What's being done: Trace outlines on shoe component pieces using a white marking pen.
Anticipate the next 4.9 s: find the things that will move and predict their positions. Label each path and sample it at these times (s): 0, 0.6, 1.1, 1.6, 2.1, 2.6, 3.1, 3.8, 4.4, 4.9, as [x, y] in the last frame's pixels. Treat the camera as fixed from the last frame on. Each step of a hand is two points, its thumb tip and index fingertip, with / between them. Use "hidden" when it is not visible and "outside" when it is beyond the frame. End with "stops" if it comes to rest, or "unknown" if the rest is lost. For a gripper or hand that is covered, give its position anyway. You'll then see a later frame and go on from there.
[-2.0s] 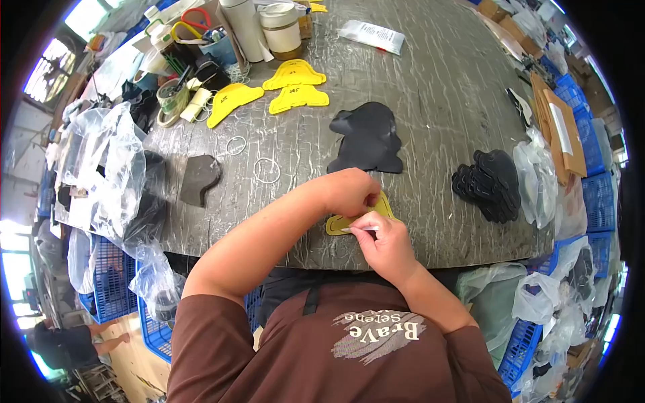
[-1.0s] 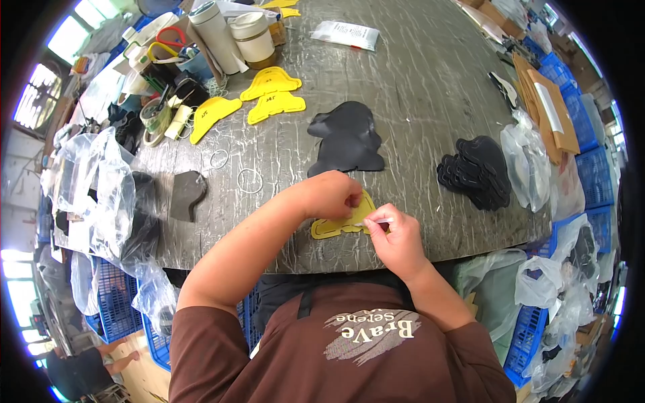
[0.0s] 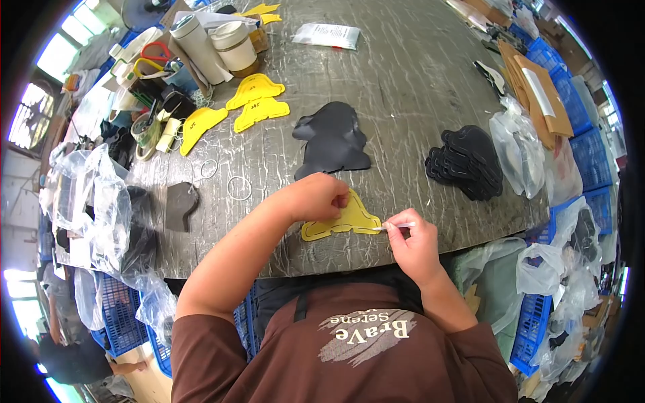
yellow slotted template: [342, 217] [344, 213] [360, 278] [359, 277] [357, 275] [347, 271] [285, 237] [276, 227] [278, 226] [283, 227]
white marking pen: [393, 227] [393, 228] [354, 178] [340, 177] [337, 176] [372, 165] [414, 152] [362, 173] [355, 166] [358, 178]
black shoe component piece: hidden hidden [339, 213] [334, 213] [332, 213] [380, 187] [470, 152] stops
black shoe component piece: [333, 156] [333, 156] [333, 156] [333, 156] [333, 156] [333, 156] [333, 156] [333, 179] [327, 162] [330, 166]
left hand: [334, 216]/[338, 207] [328, 230]/[329, 187] [348, 279]/[345, 270] [347, 281]/[345, 269] [344, 278]/[342, 270] [332, 275]/[328, 268] [265, 231]/[271, 223] [253, 222]/[261, 212] stops
right hand: [386, 226]/[391, 226] [385, 228]/[392, 228] [356, 186]/[348, 179] [346, 190]/[343, 181] [344, 189]/[339, 177] [403, 178]/[402, 157] [407, 160]/[411, 145] [356, 194]/[364, 175] [348, 183]/[357, 168] [353, 179]/[358, 173]

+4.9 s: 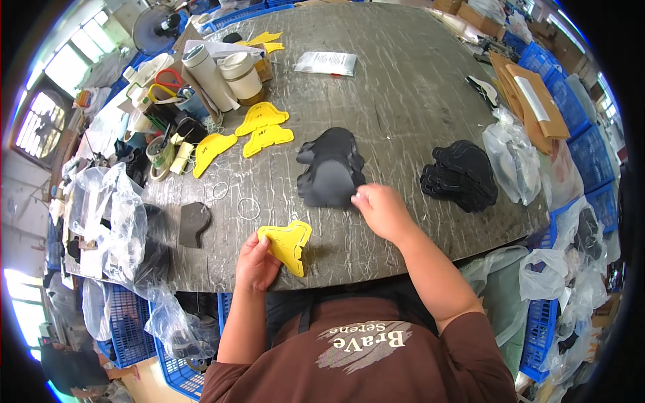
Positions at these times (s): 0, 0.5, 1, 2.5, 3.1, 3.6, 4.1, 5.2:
yellow slotted template: [288, 244] [337, 231] [338, 229] [337, 228] [336, 229] [324, 232] [323, 235] [334, 231]
white marking pen: [358, 197] [368, 232] [369, 243] [370, 242] [372, 232] [330, 225] [329, 223] [340, 195]
left hand: [264, 239]/[272, 231] [328, 219]/[318, 200] [316, 257]/[315, 243] [345, 275]/[339, 246] [361, 288]/[345, 246] stops
right hand: [353, 198]/[357, 192] [358, 251]/[363, 225] [361, 252]/[365, 233] [362, 248]/[365, 233] [365, 238]/[367, 228] [323, 234]/[325, 231] [323, 230]/[326, 227] [330, 201]/[335, 201]

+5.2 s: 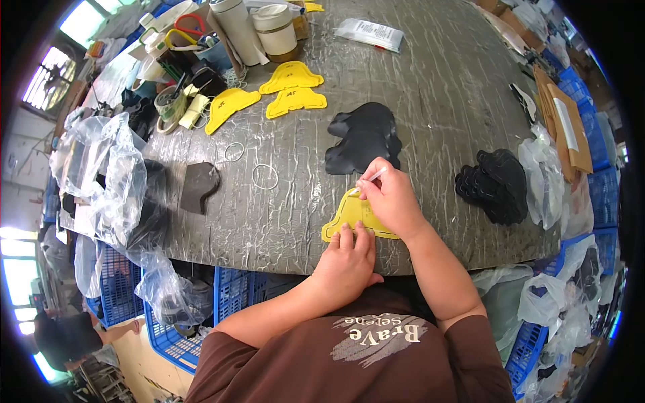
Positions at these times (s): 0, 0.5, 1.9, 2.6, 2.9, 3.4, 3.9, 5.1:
white marking pen: [371, 178] [380, 176] [400, 194] [410, 222] [417, 227] [418, 241] hidden [351, 239]
left hand: [375, 280]/[367, 236] [374, 279]/[367, 235] [373, 280]/[366, 233] [373, 279]/[366, 234] [371, 279]/[364, 234] [371, 280]/[364, 233] [372, 278]/[364, 232] [357, 217]/[357, 210]
right hand: [359, 182]/[365, 183] [369, 178]/[375, 179] [391, 194]/[396, 195] [401, 220]/[404, 220] [408, 224]/[411, 225] [408, 237]/[414, 238] unknown

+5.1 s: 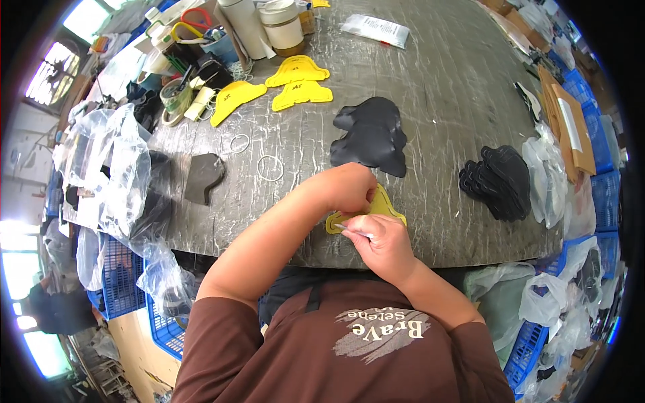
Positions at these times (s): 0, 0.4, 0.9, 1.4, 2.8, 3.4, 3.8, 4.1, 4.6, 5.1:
yellow slotted template: [371, 207] [371, 208] [370, 208] [361, 211] [365, 212] [365, 211] [368, 208] [371, 209] [370, 277] [347, 265]
white marking pen: [354, 231] [350, 228] [361, 228] [375, 222] [404, 224] [417, 226] [410, 230] [420, 215] [372, 172] [378, 167]
black shoe component piece: hidden hidden hidden hidden hidden hidden hidden [398, 215] [361, 209] [424, 180]
left hand: [360, 210]/[360, 203] [361, 210]/[363, 202] [361, 212]/[361, 204] [362, 212]/[359, 206] [359, 211]/[356, 206] [358, 211]/[355, 205] [355, 218]/[360, 183] [354, 222]/[353, 187] [362, 279]/[360, 270] [333, 265]/[338, 258]
right hand: [346, 234]/[353, 230] [342, 229]/[350, 228] [350, 231]/[358, 230] [368, 222]/[375, 220] [395, 223]/[401, 224] [407, 225]/[413, 228] [403, 229]/[410, 231] [414, 218]/[414, 217] [381, 190]/[376, 180] [459, 177]/[459, 160]

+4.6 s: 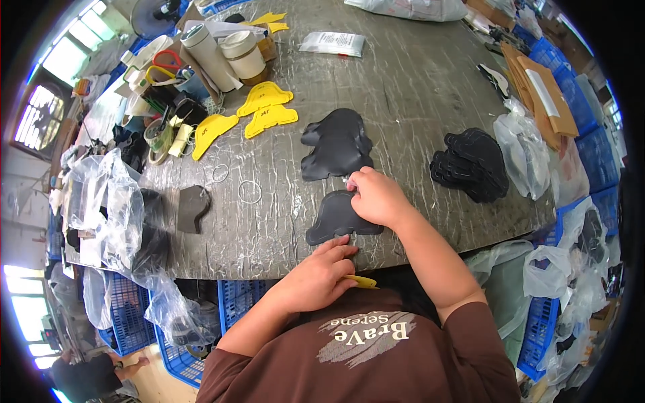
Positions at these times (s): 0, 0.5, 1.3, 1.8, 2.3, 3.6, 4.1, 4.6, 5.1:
yellow slotted template: [358, 281] [334, 272] [299, 234] [291, 223] [290, 221] [348, 210] [348, 210] [348, 210] [339, 213]
white marking pen: [348, 180] [352, 175] [360, 166] [361, 167] [356, 182] hidden hidden hidden [355, 191]
black shoe component piece: [341, 218] [398, 178] [475, 157] stops
left hand: [351, 283]/[347, 275] [320, 273]/[324, 266] [272, 231]/[287, 219] [267, 225]/[280, 209] [268, 225]/[281, 207] [326, 238]/[326, 223] [331, 244]/[334, 225] [372, 275]/[363, 227] [375, 276]/[365, 232]
right hand: [358, 196]/[353, 188] [430, 169]/[427, 153] [359, 189]/[367, 175] [361, 181]/[368, 174] [355, 191]/[361, 185] [372, 236]/[375, 217] [372, 233]/[376, 217] [375, 233]/[379, 218] [342, 195]/[347, 198]

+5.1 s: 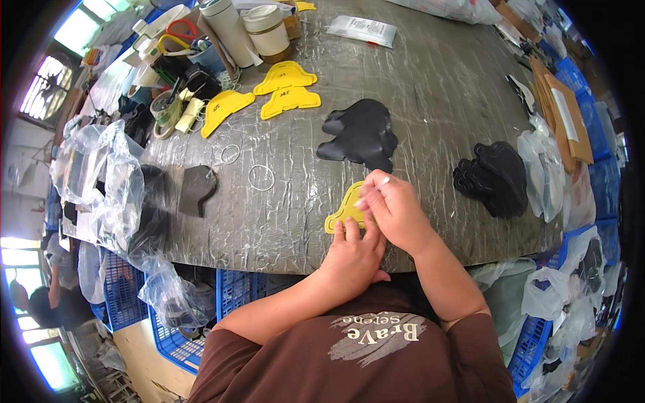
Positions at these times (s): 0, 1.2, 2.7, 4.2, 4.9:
white marking pen: [375, 189] [365, 184] [388, 171] [414, 218] [423, 236]
right hand: [362, 192]/[366, 195] [356, 189]/[362, 189] [378, 172]/[383, 173] [405, 216]/[408, 217] [413, 233]/[418, 234]

